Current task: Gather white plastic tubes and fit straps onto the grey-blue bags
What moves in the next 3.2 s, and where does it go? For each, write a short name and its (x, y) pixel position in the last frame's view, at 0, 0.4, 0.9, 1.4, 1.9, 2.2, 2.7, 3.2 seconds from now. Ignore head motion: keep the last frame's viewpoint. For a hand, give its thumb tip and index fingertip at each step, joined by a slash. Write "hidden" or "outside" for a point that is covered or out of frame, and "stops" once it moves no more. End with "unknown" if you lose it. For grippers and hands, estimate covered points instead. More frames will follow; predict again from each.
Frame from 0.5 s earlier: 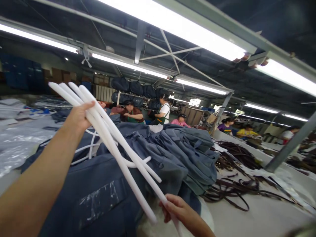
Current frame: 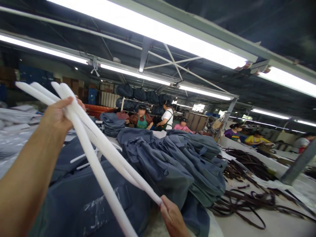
bunch of white plastic tubes: (91, 137) (121, 149) (162, 165) (145, 153) (117, 140) (107, 138) (94, 131) (174, 157)
right hand: (160, 197)/(162, 205) (202, 184)/(204, 189) (160, 121)/(158, 126) (172, 145)/(162, 150) (157, 213)/(145, 222) (147, 216)/(147, 220) (207, 161)/(207, 163) (180, 101)/(176, 105)

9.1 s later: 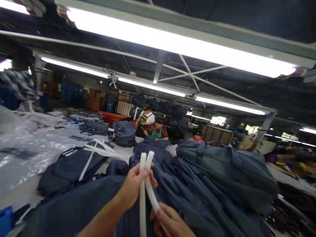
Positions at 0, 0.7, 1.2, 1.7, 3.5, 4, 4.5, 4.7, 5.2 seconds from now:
bunch of white plastic tubes: (147, 194) (135, 214) (138, 205) (130, 214) outside (162, 231) outside (145, 197) (137, 179)
left hand: (152, 167)/(152, 164) (134, 147)/(134, 144) (138, 151)/(139, 147) (153, 190)/(153, 187) outside (163, 192)/(163, 192) (155, 179)/(157, 174) (141, 149)/(144, 147) (135, 136)/(140, 137)

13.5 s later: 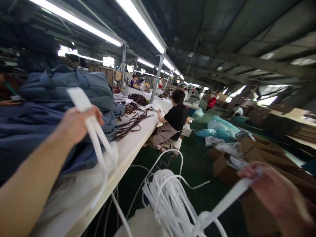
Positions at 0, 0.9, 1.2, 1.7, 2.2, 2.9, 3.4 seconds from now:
bunch of white plastic tubes: (99, 138) (138, 160) (124, 150) (116, 147) (137, 158) (185, 184) (142, 159)
left hand: (98, 113)/(100, 116) (140, 126)/(138, 126) (112, 105)/(115, 106) (101, 106)/(106, 106) unknown
right hand: (240, 158)/(230, 160) (159, 157)/(151, 146) (147, 208)/(140, 206) (161, 198)/(158, 207) (258, 171)/(256, 180) (188, 128)/(183, 135) (169, 221)/(169, 224)

